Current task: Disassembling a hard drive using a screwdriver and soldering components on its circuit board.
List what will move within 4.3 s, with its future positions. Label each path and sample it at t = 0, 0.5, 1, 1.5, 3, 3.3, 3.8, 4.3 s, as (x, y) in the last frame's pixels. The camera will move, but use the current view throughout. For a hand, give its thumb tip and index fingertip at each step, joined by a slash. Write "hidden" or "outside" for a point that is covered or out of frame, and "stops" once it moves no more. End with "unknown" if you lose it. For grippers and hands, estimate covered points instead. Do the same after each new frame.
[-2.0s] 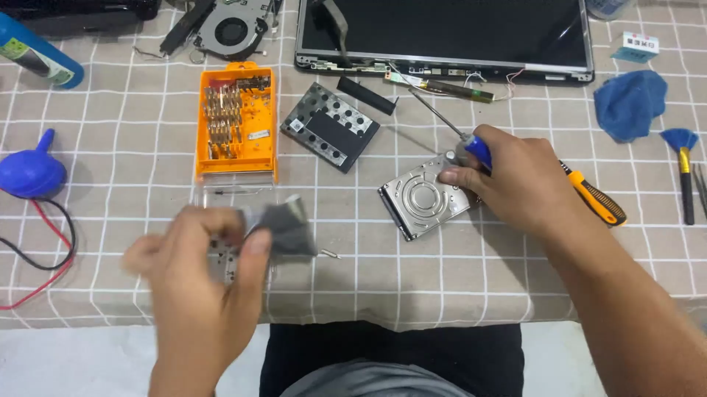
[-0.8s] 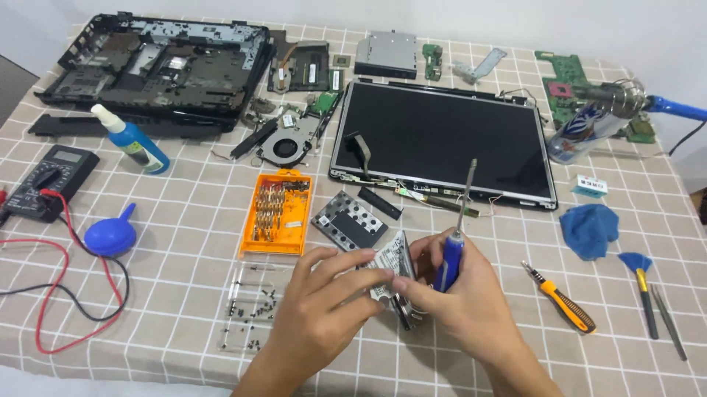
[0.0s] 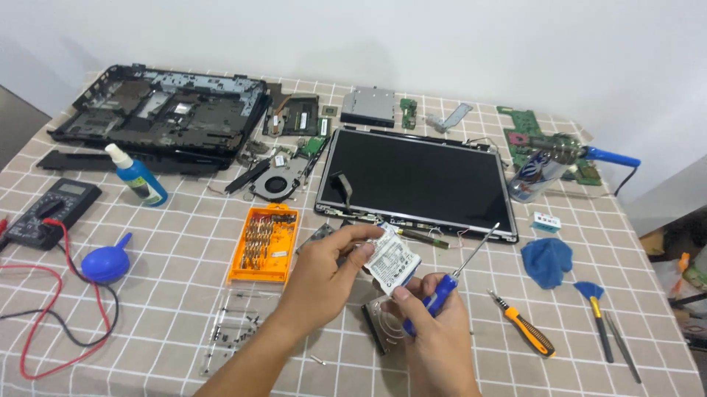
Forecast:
silver laptop hard drive: (389, 320) (389, 320) (389, 320) (389, 320) (406, 312) (412, 314) (412, 308) (409, 307)
white printed foil label: (391, 260) (406, 269) (404, 262) (233, 218) (200, 244) stops
blue-handled screwdriver: (450, 281) (468, 285) (479, 290) (502, 292) (494, 319) stops
orange and black screwdriver: (525, 326) (525, 326) (525, 326) hidden (522, 325) (527, 329) (530, 336) (473, 334)
left hand: (369, 248)/(382, 233) (385, 238)/(406, 238) (383, 246)/(388, 242) (225, 225)/(216, 200) (417, 333)/(409, 278) (428, 342)/(414, 281) (421, 337)/(414, 280) (420, 339)/(415, 282)
right hand: (399, 289)/(423, 290) (408, 296)/(440, 296) (419, 294)/(451, 297) (492, 310)/(509, 286) (517, 335)/(527, 323) (528, 340)/(535, 330) (525, 336)/(538, 321) (471, 329)/(484, 322)

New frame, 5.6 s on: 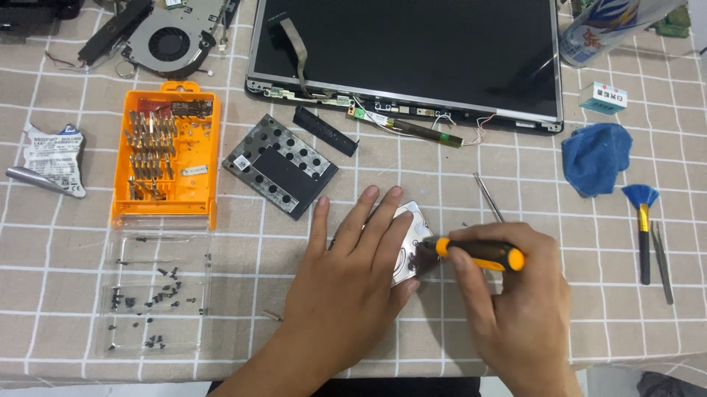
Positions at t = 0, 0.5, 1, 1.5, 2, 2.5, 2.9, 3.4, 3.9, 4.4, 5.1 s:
orange and black screwdriver: (473, 253) (448, 241) (440, 252) (439, 243) (449, 239) (448, 239) (451, 239) (443, 245) (452, 240) (457, 239) (450, 243)
right hand: (457, 252)/(480, 230) (435, 257)/(465, 223) (443, 266)/(456, 249) (427, 257)/(468, 257) (446, 243)/(486, 252) (441, 242)/(484, 247) (447, 241)/(496, 255) (431, 255)/(466, 253) (453, 244)/(477, 223) (487, 241)/(463, 213) (437, 248)/(451, 223)

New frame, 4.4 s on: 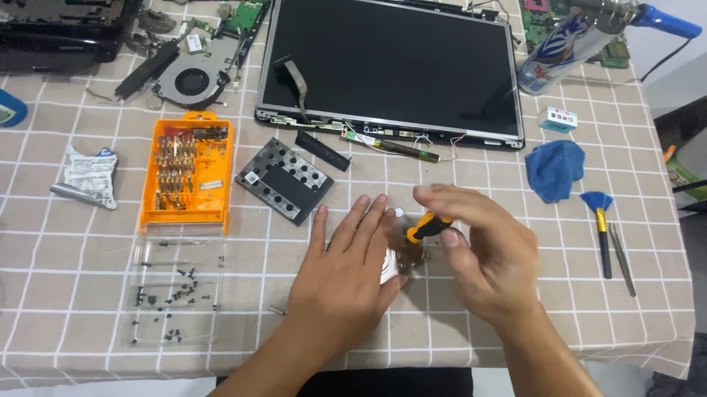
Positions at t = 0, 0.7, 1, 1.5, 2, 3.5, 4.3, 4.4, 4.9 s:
orange and black screwdriver: (426, 227) (422, 231) (426, 228) (427, 225) (440, 223) (401, 256) (411, 251) stops
left hand: (404, 276)/(392, 217) (406, 277)/(396, 210) (405, 278)/(395, 215) (407, 278)/(389, 215) (402, 278)/(386, 213) (397, 275)/(372, 222) (395, 281)/(376, 222) stops
right hand: (448, 227)/(430, 207) (412, 236)/(421, 215) (413, 231)/(422, 209) (413, 239)/(425, 200) (439, 236)/(454, 187) (427, 255)/(419, 248) (415, 257)/(421, 247) (422, 260)/(419, 248) (412, 258)/(418, 246)

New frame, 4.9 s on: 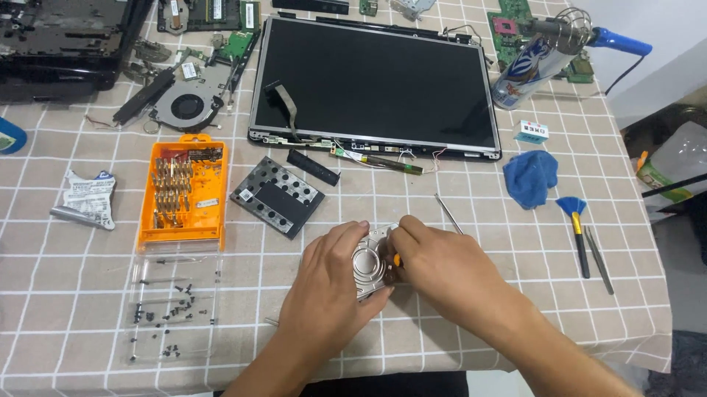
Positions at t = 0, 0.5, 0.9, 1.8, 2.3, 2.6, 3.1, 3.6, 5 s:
silver laptop hard drive: (371, 262) (372, 263) (372, 264) (375, 265) (375, 266) (382, 266) (381, 273) (387, 271) (400, 282)
orange and black screwdriver: (398, 260) (398, 260) (405, 255) (403, 266) (411, 255) (445, 235) (419, 261) (428, 256) (463, 300)
left hand: (387, 286)/(365, 232) (386, 286)/(367, 231) (387, 288)/(366, 231) (389, 294)/(369, 238) (390, 292)/(369, 239) (391, 292)/(379, 240) (393, 295)/(386, 247) (398, 305)/(358, 224) (406, 306)/(379, 232)
right hand: (400, 265)/(405, 254) (409, 263)/(406, 256) (393, 266)/(393, 253) (396, 273)/(410, 255) (414, 268)/(421, 248) (440, 240)/(437, 231) (414, 304)/(393, 239) (418, 311)/(401, 245) (421, 337)/(412, 288)

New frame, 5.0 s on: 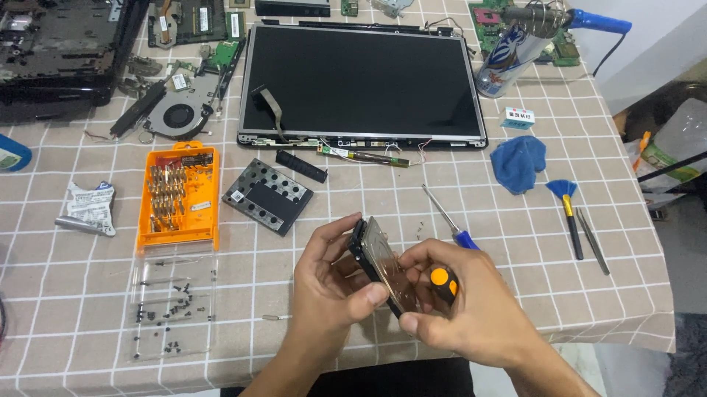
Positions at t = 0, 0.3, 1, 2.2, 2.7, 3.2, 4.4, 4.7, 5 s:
silver laptop hard drive: (382, 268) (383, 274) (359, 250) (364, 259) (370, 259) (376, 258) (364, 246) (369, 261) (372, 249)
orange and black screwdriver: (444, 282) (446, 285) (557, 341) (461, 356) (468, 341) (468, 348) (545, 272) (558, 252) (522, 249)
left hand: (384, 288)/(361, 221) (382, 305)/(355, 226) (317, 237)/(338, 195) (331, 269)/(350, 206) (337, 266)/(358, 202) (344, 270)/(365, 203) (335, 227)/(348, 214) (359, 222)/(365, 233) (365, 213)/(366, 217)
right hand: (404, 319)/(396, 274) (403, 333)/(394, 270) (514, 344)/(567, 312) (416, 339)/(444, 333) (431, 331)/(458, 323) (431, 337)/(457, 327) (516, 258)/(540, 257) (538, 244)/(567, 247) (509, 247)/(531, 250)

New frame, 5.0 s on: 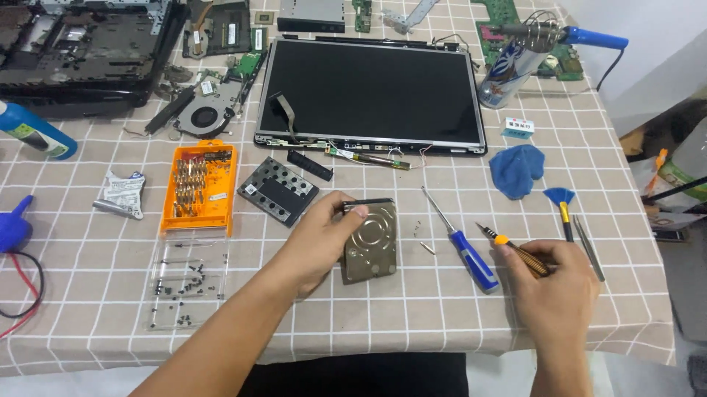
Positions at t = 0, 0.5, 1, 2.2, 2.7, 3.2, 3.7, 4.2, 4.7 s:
silver laptop hard drive: (369, 240) (360, 239) (358, 264) stops
orange and black screwdriver: (517, 253) (508, 250) (509, 254) (453, 281) (433, 271) (427, 277) (431, 279) (516, 251) (500, 249)
left hand: (364, 207)/(365, 212) (357, 233)/(343, 206) (355, 261)/(335, 238) (374, 294)/(374, 242) (371, 290)/(374, 241) (372, 292)/(377, 243) (372, 294)/(376, 243) (373, 296)/(372, 241) (369, 290)/(365, 243)
right hand: (501, 247)/(522, 251) (506, 247)/(525, 244) (594, 255)/(603, 242) (435, 280)/(445, 269) (401, 270)/(422, 262) (396, 277)/(414, 266) (406, 276)/(427, 269) (502, 242)/(504, 240) (476, 245)/(489, 243)

